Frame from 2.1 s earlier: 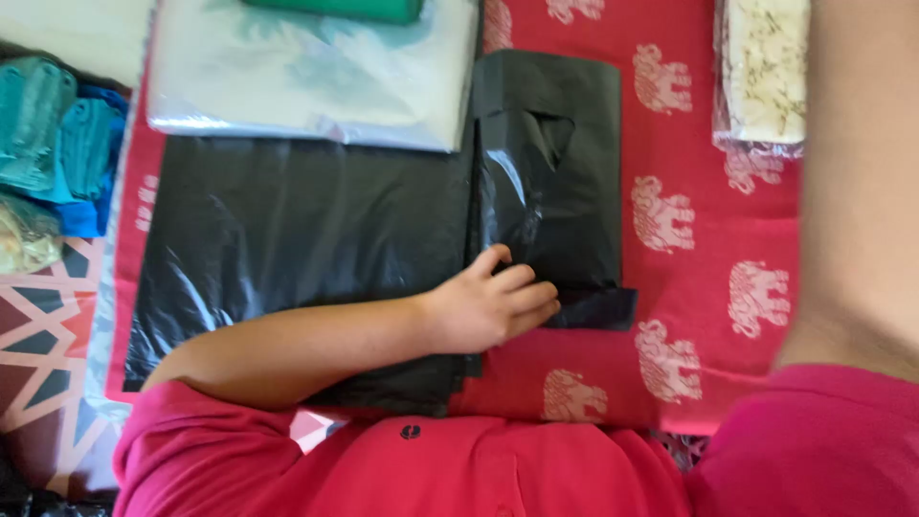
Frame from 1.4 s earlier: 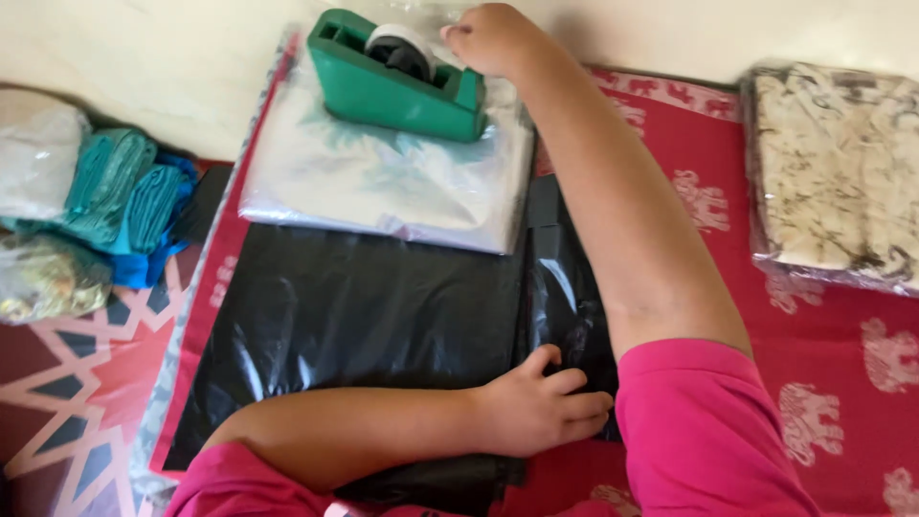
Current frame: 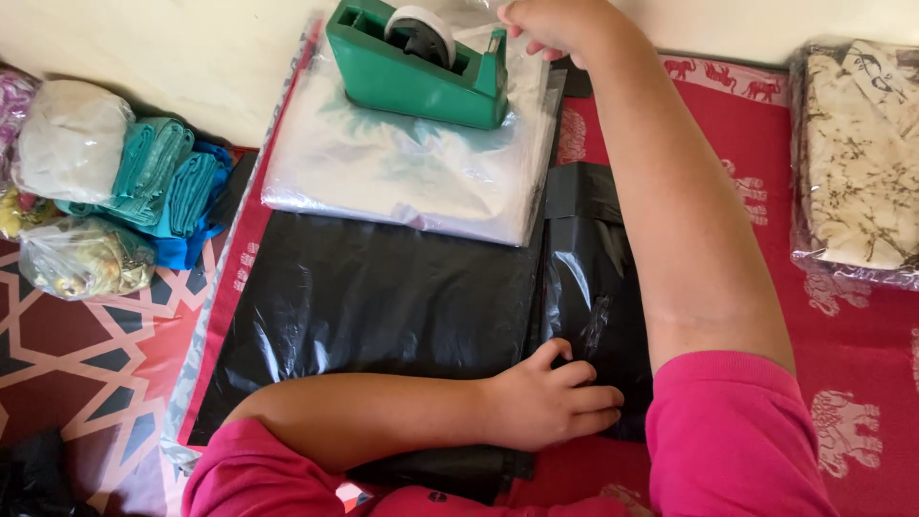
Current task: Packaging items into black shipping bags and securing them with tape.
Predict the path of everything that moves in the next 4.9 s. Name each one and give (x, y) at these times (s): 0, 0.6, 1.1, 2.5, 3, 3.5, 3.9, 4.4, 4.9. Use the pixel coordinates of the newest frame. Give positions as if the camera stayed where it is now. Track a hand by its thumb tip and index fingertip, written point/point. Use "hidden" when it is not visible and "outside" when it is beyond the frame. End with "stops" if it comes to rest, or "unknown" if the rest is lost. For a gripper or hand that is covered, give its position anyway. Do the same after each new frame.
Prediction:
folded black plastic bag parcel: (592, 294) (590, 298) (584, 300) (576, 307) stops
left hand: (598, 411)/(615, 414) (598, 416)/(611, 421) (600, 416)/(605, 422) (565, 458)/(614, 438) (525, 384)/(557, 339) (499, 92)/(490, 45) (498, 69)/(488, 36) (496, 64)/(482, 36) (494, 61)/(491, 40)
right hand: (504, 13)/(513, 36) (510, 34)/(517, 54) (505, 37)/(502, 67) (504, 46)/(512, 67) (508, 45)/(509, 58) (512, 32)/(511, 46) (511, 25)/(511, 39) (514, 27)/(510, 40) (508, 38)/(514, 56)

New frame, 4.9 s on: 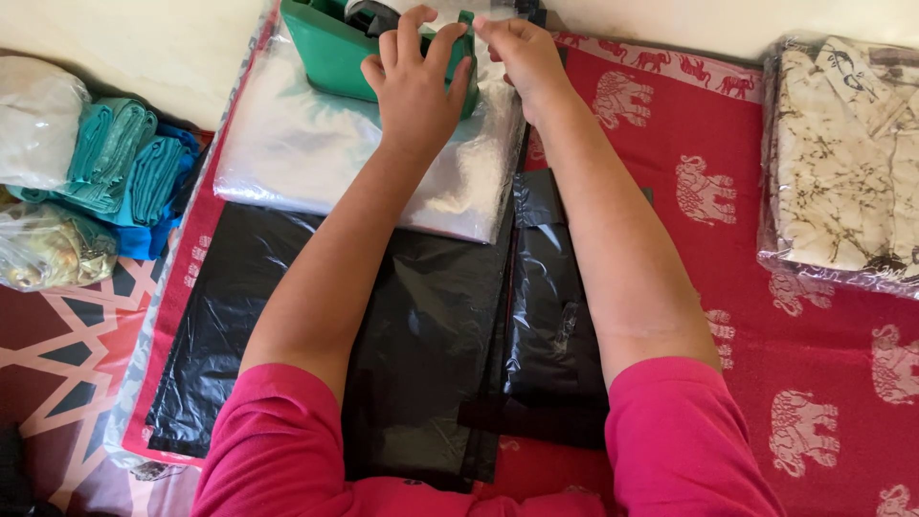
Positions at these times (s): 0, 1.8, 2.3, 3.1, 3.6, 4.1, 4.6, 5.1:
folded black plastic bag parcel: (553, 304) (578, 289) (588, 297) (593, 321) (604, 331) (571, 325) (572, 321) (572, 314)
strip of clear tape: hidden hidden hidden (663, 350) (626, 426) (627, 446) (619, 445) (633, 435)
left hand: (463, 49)/(458, 25) (560, 433)/(584, 359) (615, 441)/(586, 368) (570, 501)/(597, 379) (594, 458)/(584, 372) (520, 494)/(575, 431) (497, 452)/(528, 434) (482, 462)/(521, 434)

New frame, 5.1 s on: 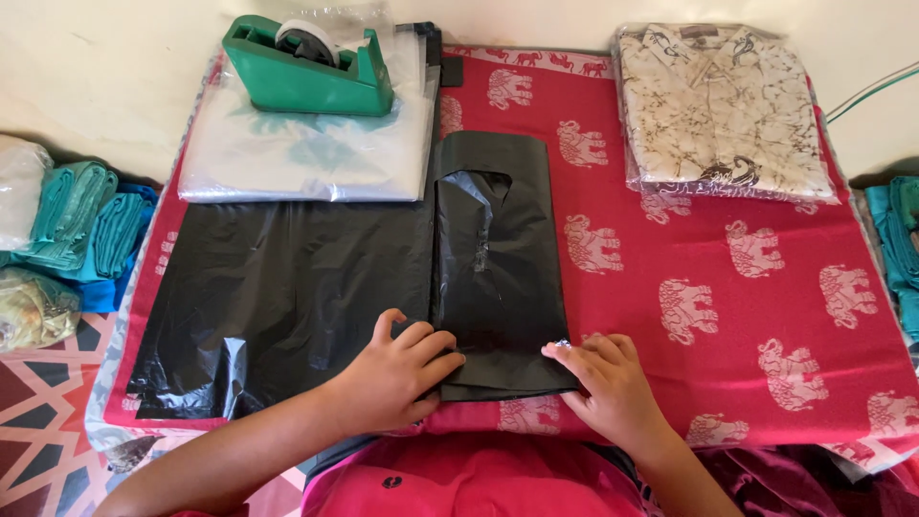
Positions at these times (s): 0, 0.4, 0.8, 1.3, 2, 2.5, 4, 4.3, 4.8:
folded black plastic bag parcel: (498, 266) (496, 263) (498, 262) (497, 261) (498, 241) stops
strip of clear tape: (560, 345) (567, 316) (553, 339) (548, 336) (607, 289) (627, 285) (602, 283) stops
left hand: (433, 391)/(460, 356) (404, 374)/(445, 335) (434, 353)/(450, 346) (440, 354)/(450, 357) (440, 328)/(435, 321) (441, 331)/(435, 329) (432, 314)/(416, 301) (500, 372)/(508, 349) (503, 376)/(510, 336)
right hand: (565, 376)/(552, 346) (560, 387)/(563, 338) (559, 373)/(543, 343) (557, 364)/(540, 341) (564, 347)/(599, 293) (562, 336)/(616, 284) (556, 338)/(587, 287) stops

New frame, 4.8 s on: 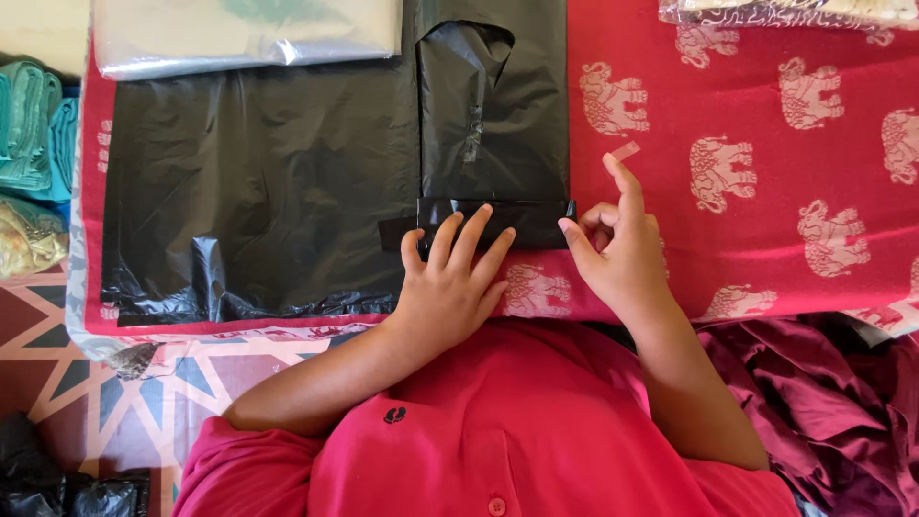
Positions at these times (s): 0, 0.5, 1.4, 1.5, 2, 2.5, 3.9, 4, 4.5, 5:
folded black plastic bag parcel: (494, 118) (492, 117) (487, 115) (485, 115) (483, 115) (481, 104) (481, 118) (482, 117) (484, 120) (485, 124)
strip of clear tape: (623, 152) (639, 150) (592, 161) (590, 153) (587, 160) (546, 177) (507, 177) stops
left hand: (505, 275)/(511, 231) (504, 281)/(513, 231) (507, 280)/(510, 228) (509, 279)/(510, 228) (485, 246)/(515, 221) (508, 243)/(528, 200) (506, 253)/(509, 206) (508, 257)/(508, 206) stops
right hand: (566, 227)/(605, 160) (590, 207)/(620, 164) (596, 188)/(594, 184) (606, 180)/(592, 178) (642, 171)/(617, 189) (566, 188)/(550, 198) (541, 166)/(507, 185) (536, 166)/(505, 186) (525, 168)/(509, 187) (523, 166)/(521, 189)

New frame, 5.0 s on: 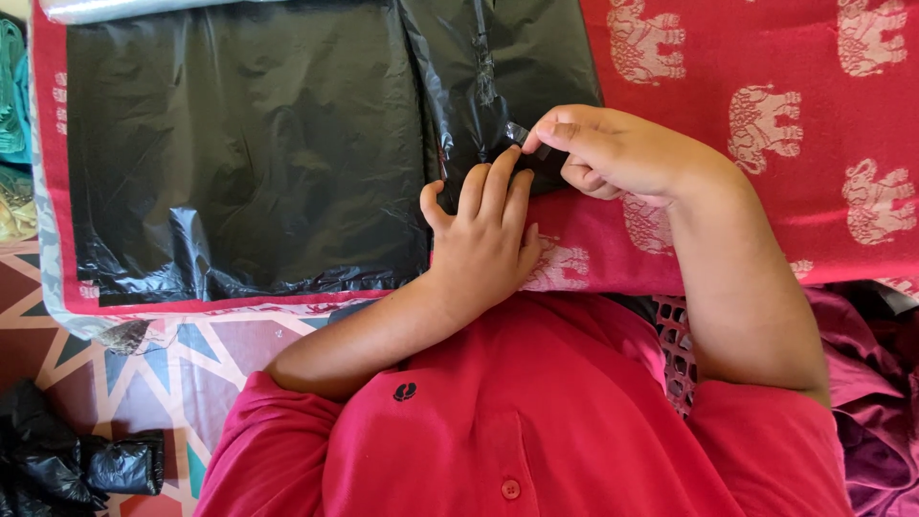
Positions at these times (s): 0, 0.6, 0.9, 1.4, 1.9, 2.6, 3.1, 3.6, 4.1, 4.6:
folded black plastic bag parcel: (501, 75) (501, 74) (502, 76) (502, 79) (499, 76) (499, 71) (500, 74) (496, 67) (506, 60) (552, 105)
strip of clear tape: (526, 138) (531, 141) (534, 146) (524, 141) (519, 135) (520, 132) (521, 131) (519, 129) outside outside
left hand: (530, 225)/(525, 172) (526, 226)/(525, 176) (528, 227)/(522, 178) (526, 226)/(510, 181) (525, 226)/(516, 155) (526, 224)/(518, 144) (525, 222)/(515, 148) (524, 223)/(513, 161) (519, 213)/(518, 168) (484, 196)/(437, 123)
right hand: (544, 124)/(540, 150) (532, 136)/(534, 159) (537, 124)/(545, 156) (587, 127)/(576, 145) (539, 141)/(551, 146) (542, 137)/(553, 147) (544, 137)/(563, 150) (528, 134)/(571, 109) (569, 139)/(566, 100) (552, 231)/(527, 215)

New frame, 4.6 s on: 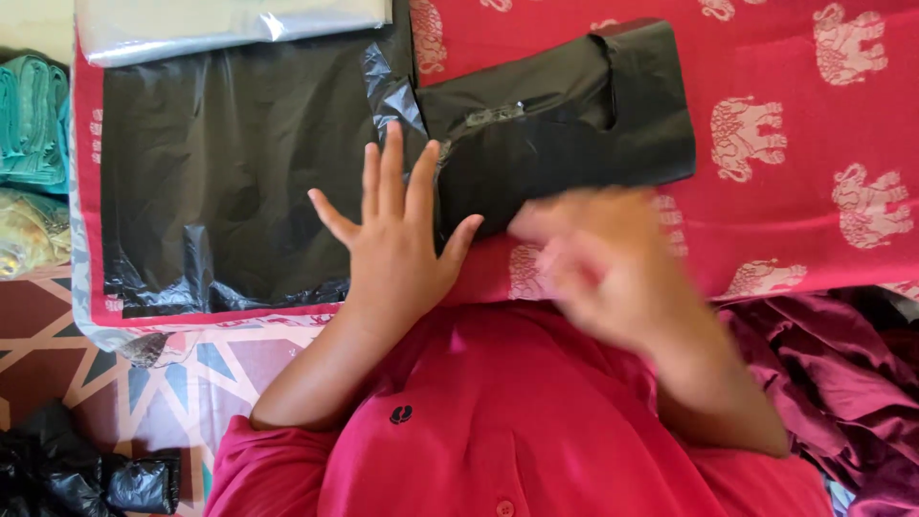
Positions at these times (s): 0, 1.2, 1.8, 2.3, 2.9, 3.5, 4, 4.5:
folded black plastic bag parcel: (543, 126) (521, 126) (513, 119) (518, 129) (516, 128) (517, 122) (516, 136) (513, 138)
left hand: (479, 216)/(431, 147) (437, 150)/(475, 107) (445, 239)/(459, 230) (441, 244)/(443, 247) (435, 234)/(443, 238) (429, 211)/(434, 206) (456, 259)/(476, 252) (474, 257)/(469, 258)
right hand: (543, 251)/(518, 235) (614, 294)/(634, 267) (600, 236)/(582, 217) (609, 244)/(592, 249) (607, 230)/(584, 236) (594, 221)/(592, 214) (578, 272)/(570, 258) (545, 262)/(551, 267)

